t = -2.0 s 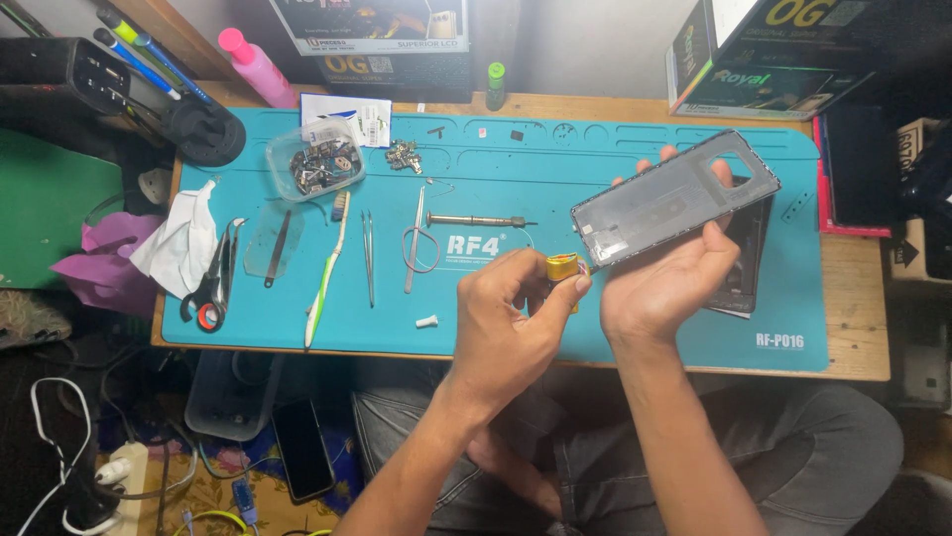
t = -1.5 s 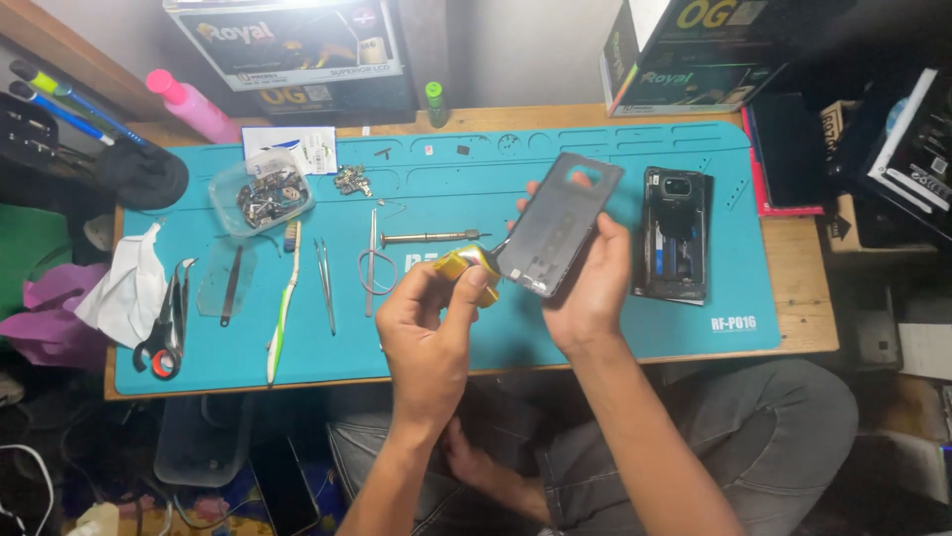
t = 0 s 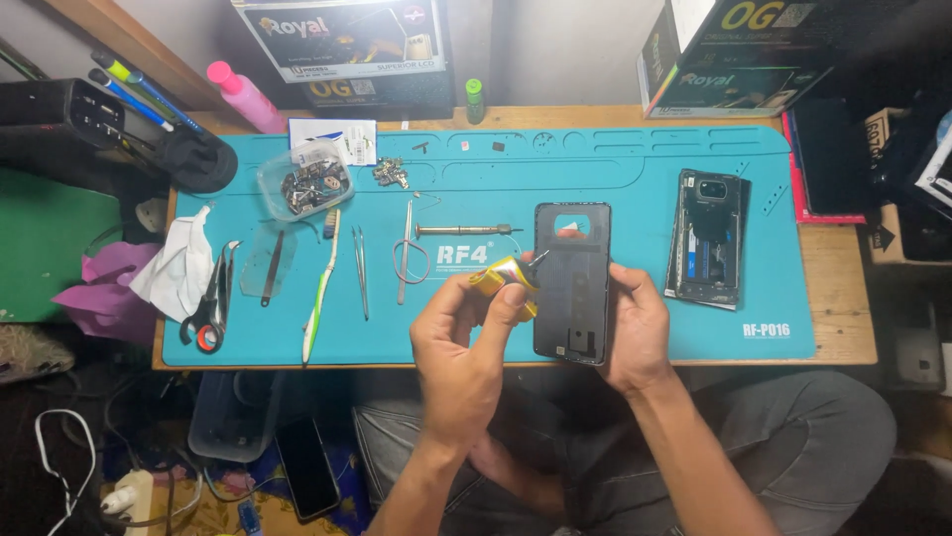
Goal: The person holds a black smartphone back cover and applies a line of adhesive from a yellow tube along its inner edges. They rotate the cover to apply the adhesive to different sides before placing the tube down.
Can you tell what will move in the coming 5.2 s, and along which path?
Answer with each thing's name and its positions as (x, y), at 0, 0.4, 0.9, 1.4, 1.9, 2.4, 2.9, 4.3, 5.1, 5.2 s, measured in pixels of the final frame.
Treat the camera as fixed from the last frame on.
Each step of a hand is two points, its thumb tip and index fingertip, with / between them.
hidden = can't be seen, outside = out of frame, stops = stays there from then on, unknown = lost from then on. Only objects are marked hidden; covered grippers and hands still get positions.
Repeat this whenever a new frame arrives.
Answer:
yellow adhesive tube: (504, 280) (522, 250) (515, 244) (511, 242) (505, 242) (498, 243) (488, 244) (522, 262) stops
left hand: (516, 288)/(519, 283) (540, 257)/(529, 267) (536, 243)/(530, 259) (534, 241)/(524, 260) (526, 242)/(518, 264) (517, 240)/(511, 263) (508, 246)/(500, 267) (536, 267)/(529, 282) stops
right hand: (611, 262)/(561, 233) (601, 263)/(556, 249) (595, 259)/(552, 259) (592, 265)/(552, 263) (593, 265)/(550, 258) (591, 268)/(534, 249) (598, 269)/(532, 234) (591, 247)/(546, 247) (595, 257)/(556, 258) (595, 258)/(556, 259)

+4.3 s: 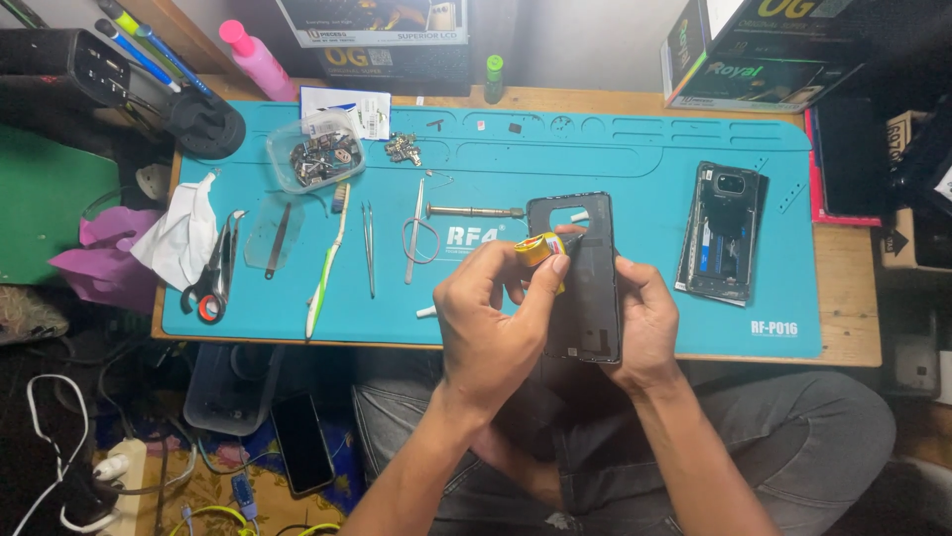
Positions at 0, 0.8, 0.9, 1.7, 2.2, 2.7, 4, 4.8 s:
black smartphone back cover: (582, 278) (580, 281) (580, 280) (579, 280) (580, 278) (615, 250) stops
yellow adhesive tube: (540, 250) (536, 251) (534, 251) (520, 253) (510, 250) (378, 245) (494, 296) (476, 300)
small white cap: (425, 311) (425, 311) (425, 311) (425, 311) (425, 311) (425, 311) (424, 314) (411, 286)
left hand: (554, 256)/(546, 271) (552, 255)/(547, 269) (549, 256)/(542, 271) (535, 255)/(530, 275) (527, 252)/(520, 267) (376, 236)/(389, 247) (422, 330)/(415, 312) (416, 284)/(419, 289)
right hand: (612, 238)/(565, 236) (614, 249)/(573, 247) (615, 250)/(574, 249) (619, 248)/(583, 253) (616, 255)/(569, 248) (669, 237)/(657, 235) (467, 302)/(483, 259) (449, 317)/(457, 271)

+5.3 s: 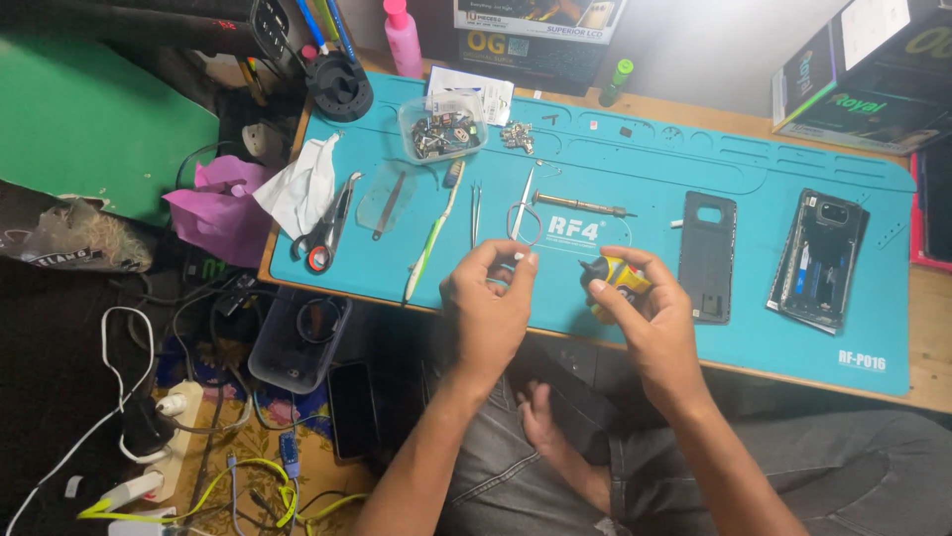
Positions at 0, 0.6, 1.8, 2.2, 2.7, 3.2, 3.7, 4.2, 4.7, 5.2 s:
yellow adhesive tube: (617, 280) (810, 310) (656, 280) (650, 280) (635, 282) (622, 279) (444, 198) (369, 126) (379, 129) (379, 129)
small white cap: (677, 223) hidden (596, 259) (587, 259) (596, 273) hidden hidden hidden hidden hidden
left hand: (529, 260)/(527, 258) (673, 226)/(666, 232) (597, 246)/(597, 261) (586, 244)/(585, 259) (589, 250)/(575, 297) (576, 260)/(561, 296) (387, 221)/(404, 263) (335, 143)/(340, 168) (573, 295)/(573, 285) (651, 329)/(649, 323)
right hand: (590, 283)/(600, 249) (813, 292)/(827, 268) (630, 286)/(641, 247) (620, 284)/(631, 245) (603, 293)/(614, 243) (593, 294)/(598, 246) (580, 267)/(565, 230) (724, 278)/(746, 245) (701, 280)/(772, 242) (703, 281)/(737, 263)

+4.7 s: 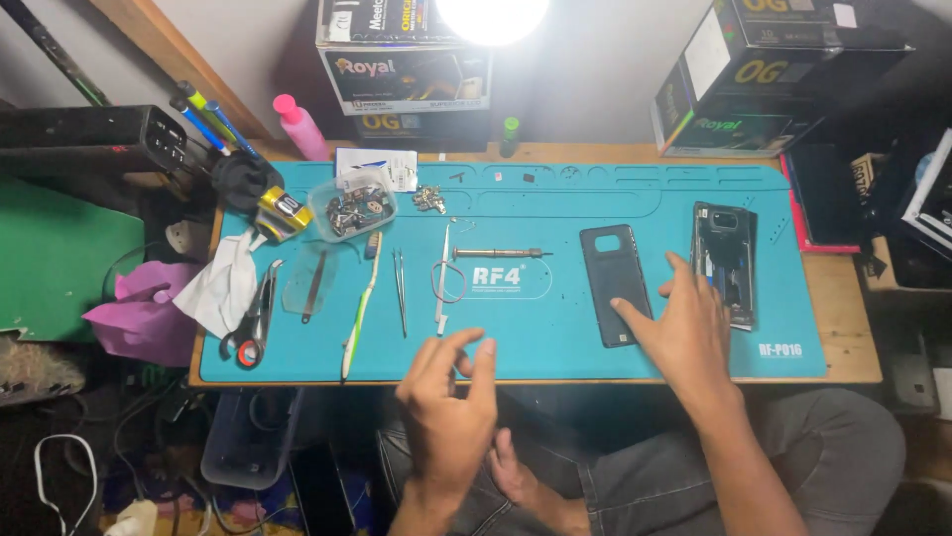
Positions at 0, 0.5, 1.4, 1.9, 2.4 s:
black smartphone back cover: (616, 283) (621, 286) (599, 320) (577, 321) (567, 337)
left hand: (485, 345)/(485, 335) (562, 365)/(561, 359) (569, 314)/(593, 279) (537, 314)/(577, 288) (519, 327)/(578, 302)
right hand: (617, 301)/(672, 254) (618, 302)/(648, 277) (621, 323)/(618, 284) (724, 270)/(780, 251) (694, 272)/(759, 254)

